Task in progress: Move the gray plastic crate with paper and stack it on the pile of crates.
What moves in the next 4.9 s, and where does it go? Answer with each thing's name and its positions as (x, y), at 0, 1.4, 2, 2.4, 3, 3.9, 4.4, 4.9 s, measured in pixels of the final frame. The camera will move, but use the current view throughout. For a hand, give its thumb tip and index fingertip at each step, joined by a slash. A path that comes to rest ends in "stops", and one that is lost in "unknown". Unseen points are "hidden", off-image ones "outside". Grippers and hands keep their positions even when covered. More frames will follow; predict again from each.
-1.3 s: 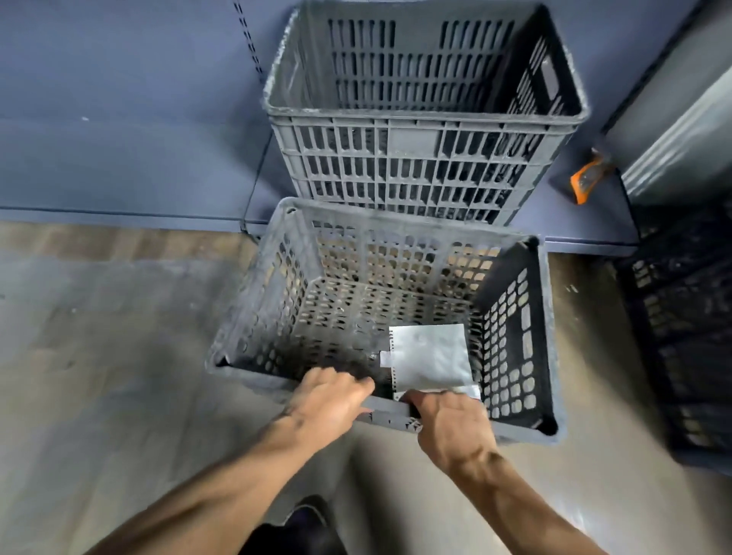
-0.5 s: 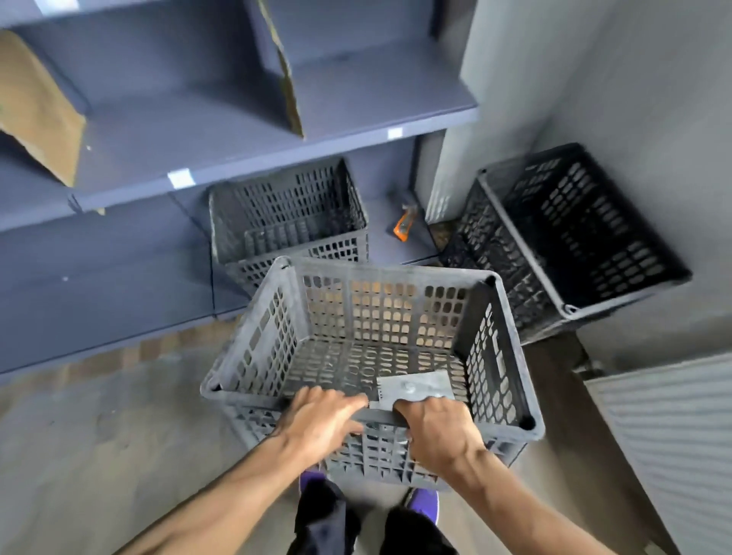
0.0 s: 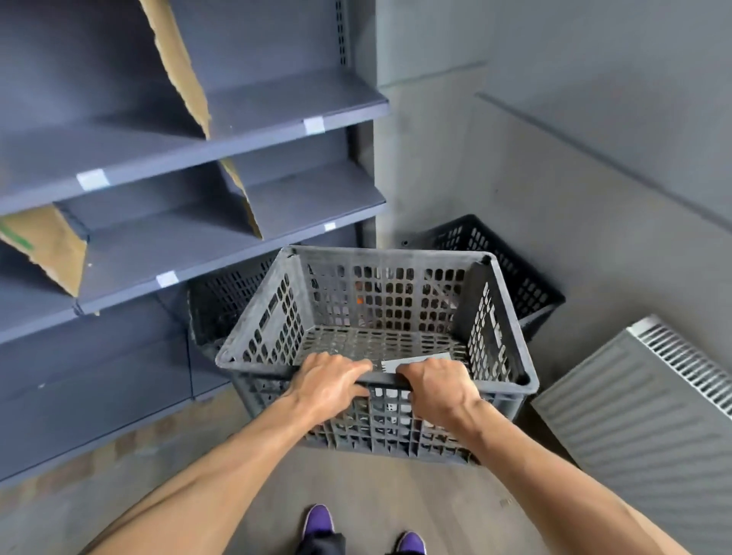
gray plastic crate with paper: (380, 338) (484, 215) (492, 188) (491, 202) stops
left hand: (374, 384)/(372, 362) (461, 233)/(464, 223) (465, 208)/(468, 201) (450, 218)/(455, 219) (444, 222)/(450, 225) (446, 215)/(445, 215) (443, 211)/(444, 211) (440, 211)/(443, 216)
right hand: (415, 379)/(400, 372) (496, 247)/(489, 237) (488, 219)/(491, 212) (478, 240)/(476, 232) (472, 249)/(472, 241) (488, 256)/(490, 257) (487, 252)/(490, 250) (486, 259)/(489, 254)

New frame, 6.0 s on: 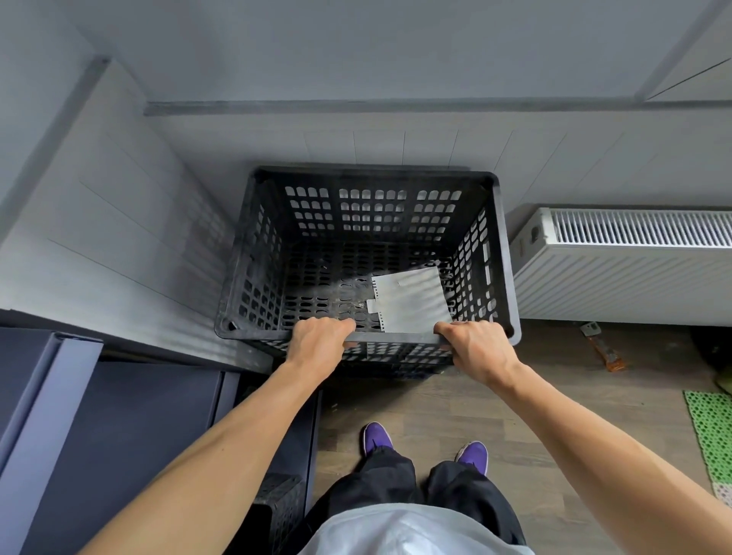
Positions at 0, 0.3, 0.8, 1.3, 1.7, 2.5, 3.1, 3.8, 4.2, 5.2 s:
gray plastic crate with paper: (368, 266) (368, 266) (369, 267) (365, 267) (369, 271) (391, 286) (389, 285) (392, 286) (391, 286) (361, 266)
left hand: (336, 337)/(343, 336) (339, 340)/(348, 330) (355, 354)/(349, 325) (361, 345)/(349, 316) (361, 335)/(353, 321) (251, 273)/(219, 242) (243, 261)/(228, 250) (243, 266)/(228, 262) (241, 268)/(226, 260) (425, 347)/(417, 322)
right hand: (451, 344)/(443, 334) (442, 337)/(443, 335) (430, 346)/(435, 333) (435, 338)/(437, 326) (401, 354)/(410, 316) (331, 203)/(319, 171) (344, 189)/(330, 176) (345, 199)/(328, 171) (337, 206)/(324, 167) (445, 330)/(452, 309)

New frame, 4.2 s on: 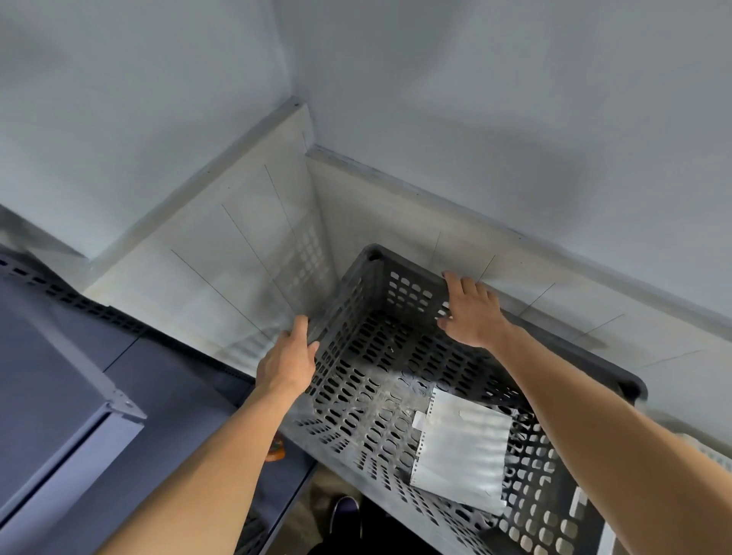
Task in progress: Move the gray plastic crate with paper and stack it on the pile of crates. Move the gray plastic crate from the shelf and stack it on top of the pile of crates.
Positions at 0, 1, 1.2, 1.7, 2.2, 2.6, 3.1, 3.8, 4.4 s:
gray plastic crate with paper: (452, 406) (432, 379) (425, 380) (426, 377) (431, 381) (436, 389) stops
left hand: (315, 339)/(305, 322) outside/(469, 530) outside/(475, 535) outside/(477, 525) outside outside outside outside outside
right hand: (439, 321)/(446, 273) outside/(520, 535) outside outside outside outside outside outside outside

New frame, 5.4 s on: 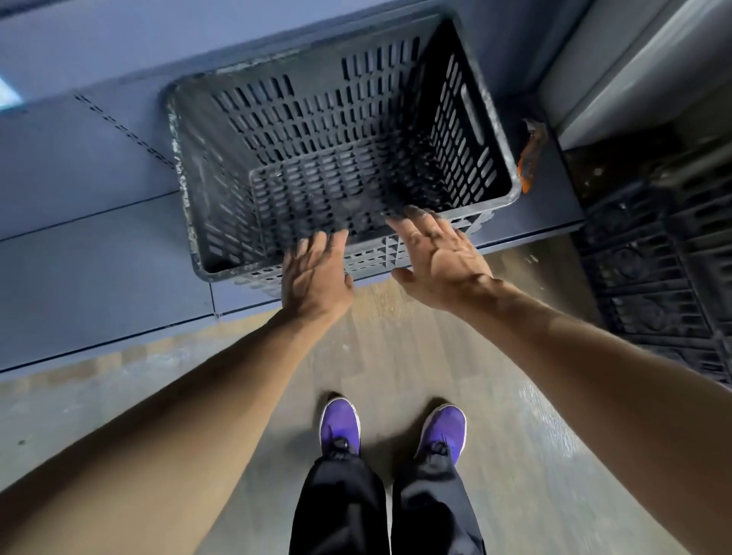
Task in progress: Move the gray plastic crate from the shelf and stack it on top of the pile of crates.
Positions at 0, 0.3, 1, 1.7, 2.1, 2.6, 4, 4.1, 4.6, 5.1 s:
gray slotted plastic crate: (341, 160) (342, 160) (354, 194) (481, 417) hidden hidden hidden hidden hidden hidden
left hand: (347, 274)/(342, 229) (342, 260)/(338, 238) (341, 305)/(341, 289) (384, 430)/(402, 366) outside/(519, 552) unknown
right hand: (393, 264)/(390, 207) (412, 257)/(404, 221) (414, 298)/(421, 286) (495, 446)/(506, 417) outside unknown

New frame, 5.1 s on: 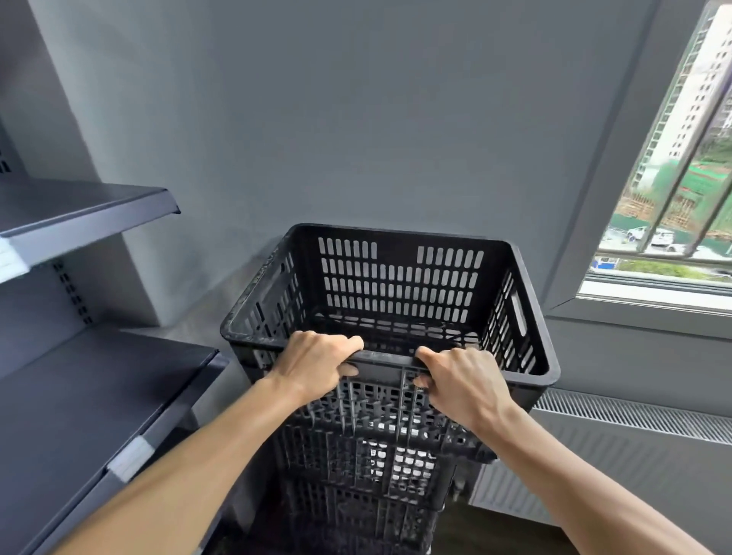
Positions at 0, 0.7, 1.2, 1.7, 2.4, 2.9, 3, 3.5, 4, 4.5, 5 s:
gray slotted plastic crate: (389, 338) (366, 318) (361, 319) (356, 322) (370, 320) (367, 324) (366, 325) stops
left hand: (357, 363)/(359, 345) (348, 336)/(345, 324) (346, 335)/(335, 329) (331, 339)/(331, 331) (348, 336)/(349, 325) (330, 352)/(343, 333) (333, 353)/(344, 333) (348, 339)/(336, 334) (346, 341)/(334, 336) (346, 361)/(339, 330) (340, 358)/(340, 319)
right hand: (415, 369)/(422, 354) (390, 340)/(397, 329) (390, 346)/(407, 339) (378, 351)/(403, 349) (395, 347)/(421, 343) (390, 354)/(414, 347) (389, 355)/(412, 347) (392, 352)/(408, 353) (390, 352)/(410, 355) (389, 361)/(406, 344) (391, 380)/(402, 327)

